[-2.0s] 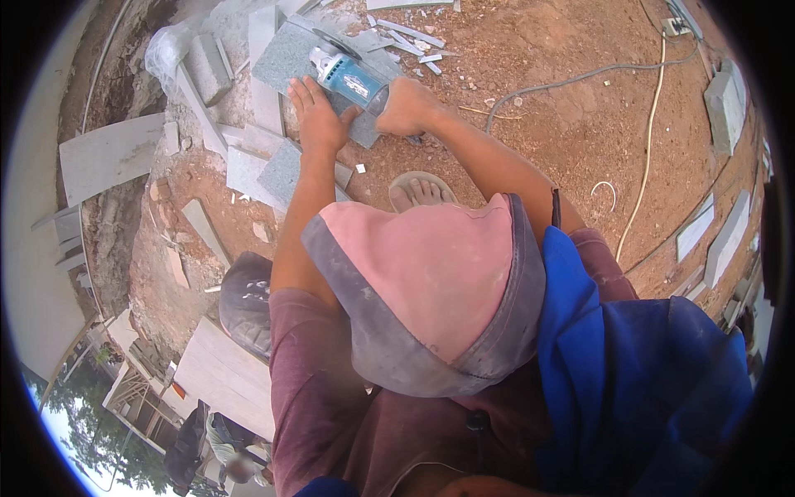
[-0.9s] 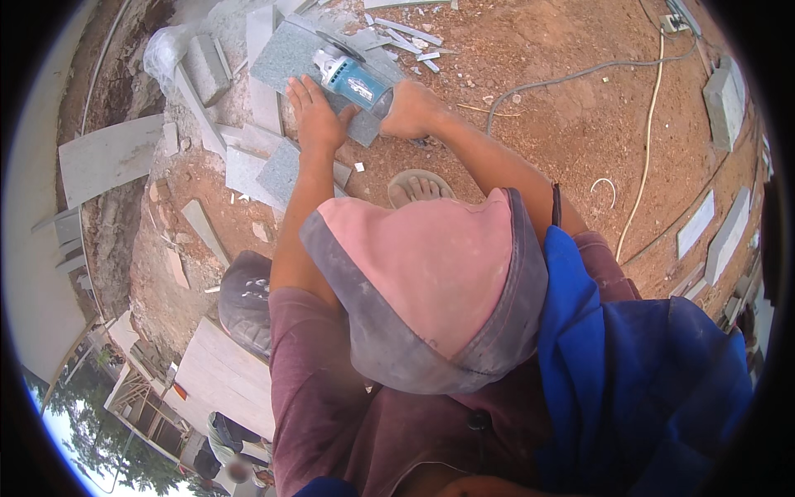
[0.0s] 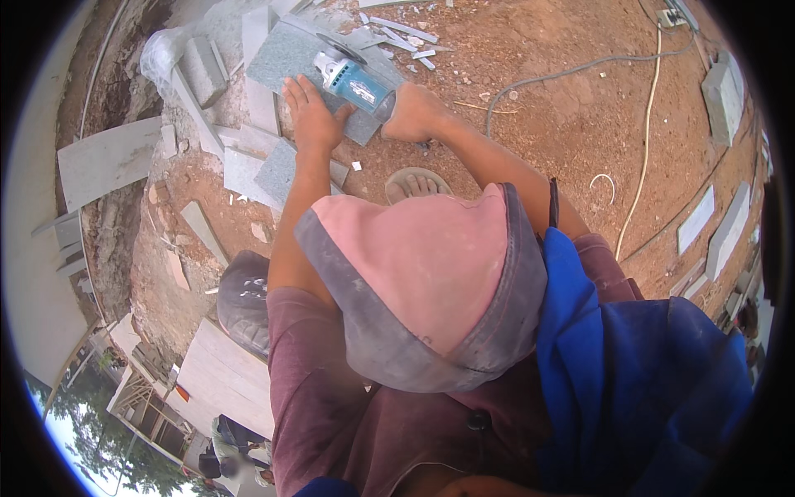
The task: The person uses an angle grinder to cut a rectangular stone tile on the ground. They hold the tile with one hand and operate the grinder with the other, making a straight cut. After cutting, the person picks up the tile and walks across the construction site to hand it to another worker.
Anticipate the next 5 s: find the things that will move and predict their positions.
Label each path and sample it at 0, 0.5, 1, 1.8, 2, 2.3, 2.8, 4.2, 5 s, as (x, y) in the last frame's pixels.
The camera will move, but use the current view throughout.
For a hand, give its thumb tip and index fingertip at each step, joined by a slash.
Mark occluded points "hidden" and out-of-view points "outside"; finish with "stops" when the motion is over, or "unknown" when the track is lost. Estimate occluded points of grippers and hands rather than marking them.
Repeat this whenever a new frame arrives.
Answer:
teal angle grinder: (355, 83) (358, 85) (359, 86) (363, 88) (364, 88) (364, 89) (366, 91) (374, 95) (376, 95)
right hand: (395, 126)/(407, 116) (399, 128)/(409, 120) (399, 128)/(410, 119) (406, 130)/(414, 122) (406, 131)/(415, 123) (404, 133)/(414, 124) (403, 137)/(416, 125) (415, 140)/(425, 132) (419, 140)/(425, 132)

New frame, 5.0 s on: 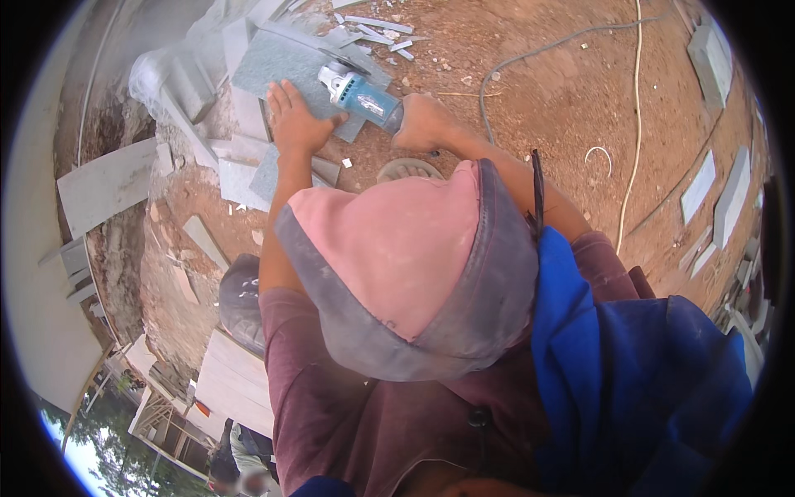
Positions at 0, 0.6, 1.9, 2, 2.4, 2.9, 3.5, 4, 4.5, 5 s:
teal angle grinder: (360, 96) (361, 96) (365, 100) (366, 100) (368, 101) (368, 103) (367, 107) (365, 109) (364, 112) (359, 114)
right hand: (406, 135)/(413, 127) (407, 133)/(413, 127) (411, 138)/(417, 131) (411, 138)/(417, 131) (411, 139)/(416, 132) (412, 142)/(419, 132) (410, 150)/(417, 132) (407, 149)/(416, 140) (404, 153)/(414, 143) (399, 156)/(411, 144)

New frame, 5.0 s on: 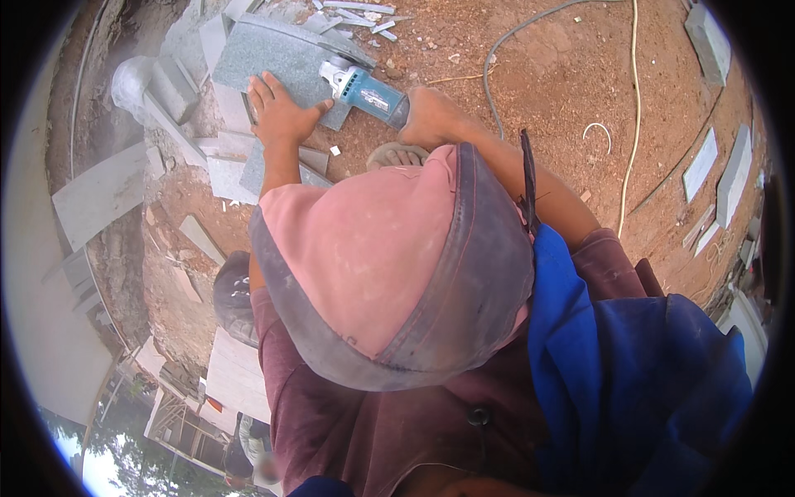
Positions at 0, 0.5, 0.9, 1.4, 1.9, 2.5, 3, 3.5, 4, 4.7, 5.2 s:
teal angle grinder: (366, 92) (363, 96) (360, 98) (357, 102) (356, 106) (372, 104) (392, 27) (344, 94) (358, 108) (413, 101) (455, 56)
right hand: (409, 133)/(422, 120) (399, 142)/(417, 120) (399, 143)/(412, 121) (403, 142)/(406, 123) (386, 152)/(410, 130) (410, 151)/(416, 123) (408, 76)/(418, 53) (386, 132)/(393, 115) (397, 149)/(407, 133) (441, 149)/(451, 127) (463, 115)/(472, 95)

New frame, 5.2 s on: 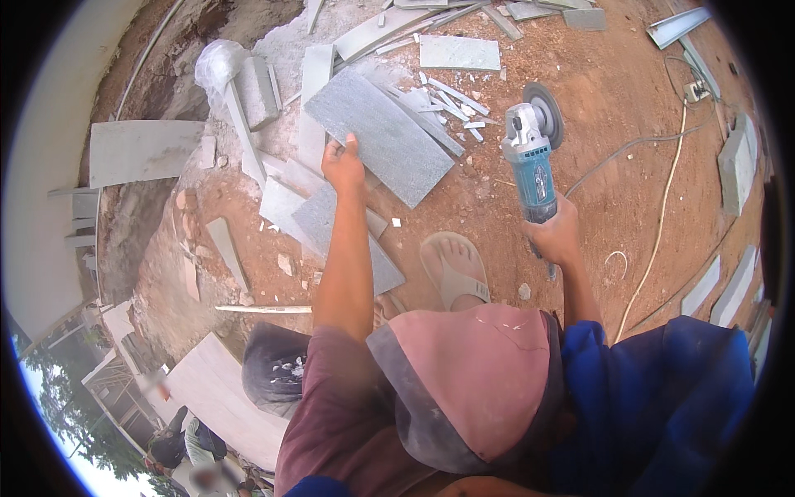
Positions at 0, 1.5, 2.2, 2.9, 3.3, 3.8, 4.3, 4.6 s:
teal angle grinder: (533, 168) (510, 159) (528, 173) (540, 193) (549, 185) (534, 165) (455, 122) (420, 115)
gray rectangular stone tile: (379, 137) (320, 293) (304, 285) stops
gray rectangular stone tile: (325, 226) (325, 226) (340, 251) (402, 144) (412, 138) (408, 135) (411, 134) (398, 138)
left hand: (350, 135)/(349, 134) (314, 287)/(306, 304) (320, 254)/(328, 277) (438, 121)/(392, 106) (420, 100)/(402, 78) (373, 124)/(368, 124) (370, 115)/(368, 118) (365, 117)/(364, 120)
right hand: (525, 222)/(536, 206) (517, 219)/(524, 199) (527, 226)/(536, 204) (531, 246)/(540, 227) (537, 236)/(546, 219) (528, 218)/(538, 203) (464, 180)/(479, 160) (441, 172)/(456, 151)

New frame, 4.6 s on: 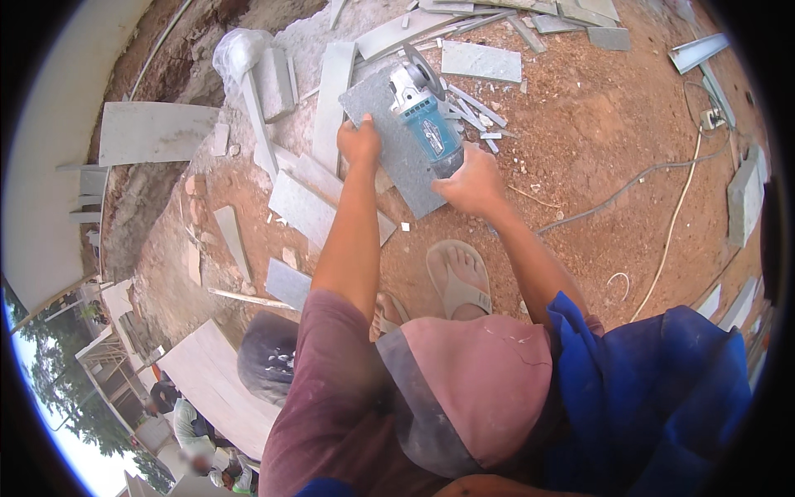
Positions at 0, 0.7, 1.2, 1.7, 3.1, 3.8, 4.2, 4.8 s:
teal angle grinder: (426, 121) (408, 103) (497, 207) (408, 95) (385, 88) stops
left hand: (367, 116)/(366, 118) (359, 152)/(346, 150) (378, 147)/(345, 139) (393, 146)/(363, 119) stops
right hand: (441, 180)/(458, 160) (425, 159)/(444, 147) (503, 258)/(511, 237) (423, 153)/(439, 145) (402, 142)/(416, 135) (403, 141)/(416, 134) unknown

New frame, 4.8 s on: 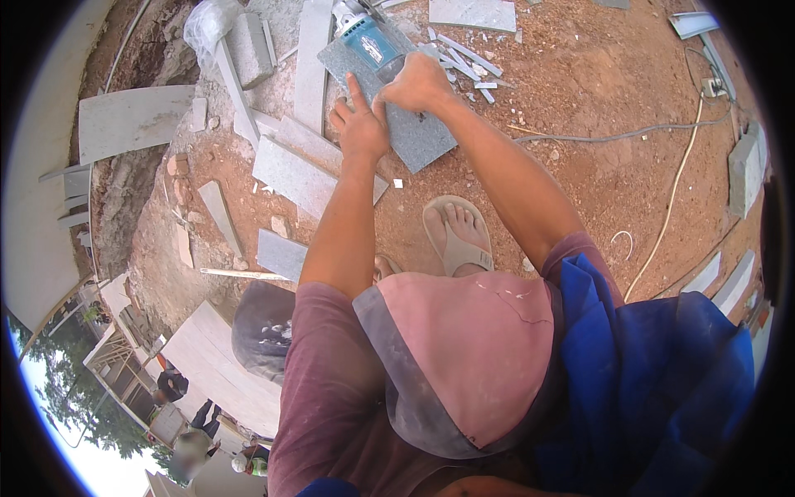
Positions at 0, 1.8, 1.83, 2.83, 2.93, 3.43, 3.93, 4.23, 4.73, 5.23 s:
teal angle grinder: (369, 41) (378, 52) (378, 52) (380, 55) (380, 57) (384, 61) (388, 64) (390, 67) (394, 72) (398, 77)
right hand: (388, 99)/(405, 88) (402, 102)/(418, 99) (402, 102)/(418, 99) (403, 107)/(419, 102) (404, 107)/(420, 103) (409, 112)/(424, 108) (413, 116)/(428, 110) (412, 120)/(430, 114) (420, 123)/(434, 117) (423, 128)/(437, 121)

